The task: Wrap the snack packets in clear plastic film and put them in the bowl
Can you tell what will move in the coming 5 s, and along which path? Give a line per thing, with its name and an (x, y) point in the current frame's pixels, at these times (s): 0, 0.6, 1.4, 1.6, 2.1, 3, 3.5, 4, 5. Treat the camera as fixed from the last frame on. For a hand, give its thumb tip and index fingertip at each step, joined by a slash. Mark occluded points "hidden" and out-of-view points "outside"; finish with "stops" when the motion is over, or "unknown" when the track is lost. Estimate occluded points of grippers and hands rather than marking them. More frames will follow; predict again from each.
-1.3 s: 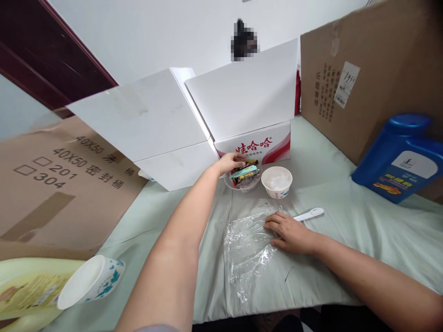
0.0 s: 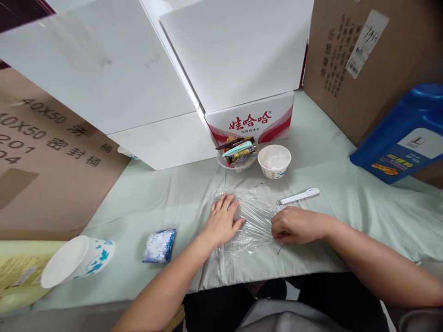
clear plastic film sheet: (249, 226) (259, 233) (257, 249) (256, 246) (256, 238) (256, 221) (247, 226) (248, 225) (256, 220)
left hand: (241, 218)/(240, 204) (241, 206)/(244, 201) (251, 215)/(250, 204) (243, 214)/(233, 194) (243, 215)/(241, 196) (239, 261)/(243, 263) (224, 216)/(224, 211) (225, 213)/(219, 217) (254, 238)/(261, 215)
right hand: (281, 239)/(279, 245) (274, 192)/(275, 189) (261, 222)/(255, 210) (263, 222)/(260, 196) (272, 218)/(267, 213) (288, 233)/(290, 241) (275, 207)/(271, 197) (276, 207)/(272, 202) (282, 193)/(285, 193)

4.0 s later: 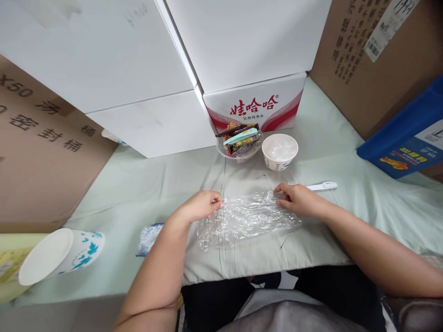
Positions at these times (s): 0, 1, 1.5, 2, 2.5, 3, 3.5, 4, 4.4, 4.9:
clear plastic film sheet: (249, 218) (257, 213) (257, 214) (258, 209) (257, 208) (254, 199) (254, 196) (256, 203) (272, 206) (268, 199)
left hand: (225, 205)/(219, 209) (256, 231)/(263, 208) (258, 230)/(263, 204) (238, 238)/(233, 222) (225, 222)/(227, 223) (224, 196)/(225, 197) (223, 191)/(220, 190) (250, 210)/(250, 199) (262, 237)/(274, 224) (261, 238)/(272, 223)
right hand: (279, 200)/(275, 194) (285, 186)/(288, 186) (285, 233)/(284, 229) (300, 236)/(292, 221) (297, 215)/(296, 217) (283, 192)/(283, 193) (281, 190)/(284, 190) (282, 204)/(281, 202) (302, 221)/(272, 219) (274, 189)/(268, 175)

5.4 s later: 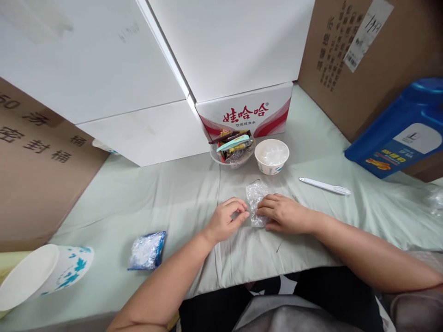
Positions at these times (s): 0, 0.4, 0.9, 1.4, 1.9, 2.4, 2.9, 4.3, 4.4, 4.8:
clear plastic film sheet: (258, 203) (258, 201) (259, 213) (261, 207) (259, 208) (270, 143) (270, 156) stops
blue snack packet: (147, 251) (147, 251) (147, 251) (147, 251) (147, 251) (147, 251) (147, 251) (256, 206) stops
clear plastic film sheet: (145, 250) (145, 250) (145, 250) (145, 250) (145, 250) (145, 250) (145, 250) (256, 204) stops
white utility knife: (325, 186) (325, 186) (325, 186) (325, 186) (325, 186) hidden hidden (294, 187) (290, 188) (313, 198)
left hand: (248, 214)/(248, 216) (249, 221)/(258, 215) (252, 216)/(256, 215) (253, 213)/(258, 202) (254, 213)/(255, 201) (253, 211)/(255, 205) (250, 224)/(254, 208) (257, 217)/(253, 196) (254, 211)/(254, 202) (251, 208)/(252, 207)
right hand: (265, 228)/(255, 216) (264, 226)/(263, 221) (264, 231)/(259, 208) (269, 205)/(267, 194) (265, 218)/(260, 211) (273, 152)/(269, 150) (276, 161)/(275, 156) (289, 188)/(285, 187) (279, 193)/(277, 189) (262, 221)/(254, 196)

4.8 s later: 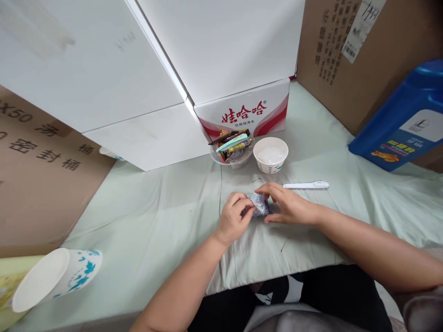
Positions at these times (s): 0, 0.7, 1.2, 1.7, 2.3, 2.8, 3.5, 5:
blue snack packet: (258, 205) (254, 206) (249, 197) (248, 195) (249, 197) (248, 210) (254, 208) (257, 217)
clear plastic film sheet: (258, 203) (249, 204) (248, 197) (248, 194) (250, 198) (253, 213) (254, 200) (253, 221)
left hand: (252, 207)/(253, 207) (237, 195)/(236, 196) (227, 191)/(227, 184) (234, 194)/(234, 193) (224, 194)/(226, 194) (233, 219)/(232, 224) (254, 219)/(249, 191) (255, 232)/(256, 204)
right hand: (264, 220)/(255, 195) (261, 211)/(259, 201) (273, 187)/(265, 188) (269, 192)/(263, 179) (286, 192)/(279, 194) (282, 211)/(281, 218) (263, 218)/(251, 201) (265, 231)/(248, 195)

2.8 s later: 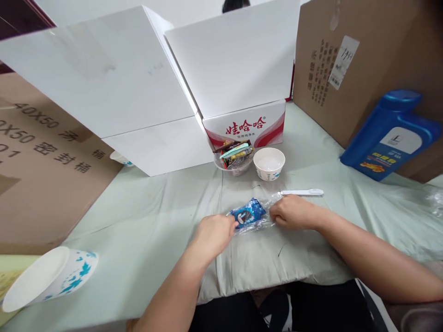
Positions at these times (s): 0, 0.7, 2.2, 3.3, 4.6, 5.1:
blue snack packet: (248, 214) (253, 212) (256, 222) hidden (219, 159) (219, 159)
clear plastic film sheet: (253, 217) (253, 203) (250, 223) (237, 224) (241, 210) (248, 238)
left hand: (232, 224)/(231, 229) (253, 224)/(249, 196) (254, 237)/(256, 209) unknown
right hand: (280, 216)/(279, 223) (262, 222)/(251, 205) (263, 237)/(248, 201) (260, 231)/(249, 213) (262, 239)/(251, 204) (263, 243)/(254, 232)

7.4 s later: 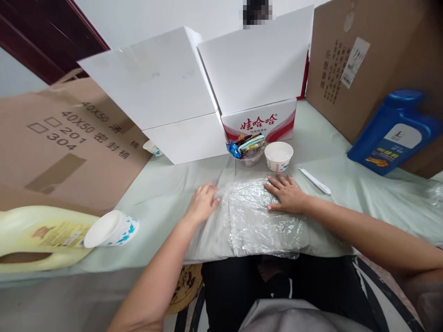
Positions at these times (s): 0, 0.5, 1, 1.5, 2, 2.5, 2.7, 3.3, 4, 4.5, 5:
clear plastic film sheet: (263, 218) (267, 218) (271, 218) (264, 200) (260, 200) (257, 200) (257, 200) (260, 199) (256, 198) (254, 200) (271, 220)
left hand: (219, 198)/(221, 192) (236, 251)/(239, 249) (229, 231)/(227, 229) (226, 200)/(225, 199) (223, 199)/(224, 201) (222, 201)/(222, 202) (222, 198)/(221, 194) (236, 203)/(239, 199) (250, 215)/(240, 195) (232, 228)/(237, 219) (234, 232)/(239, 233)
right hand: (266, 206)/(264, 184) (310, 260)/(295, 238) (315, 227)/(312, 231) (301, 192)/(298, 189) (290, 184)/(290, 177) (285, 183)/(288, 178) (285, 183)/(287, 179) (286, 184)/(287, 180) (270, 207)/(267, 189) (280, 224)/(274, 203) (310, 246)/(302, 240)

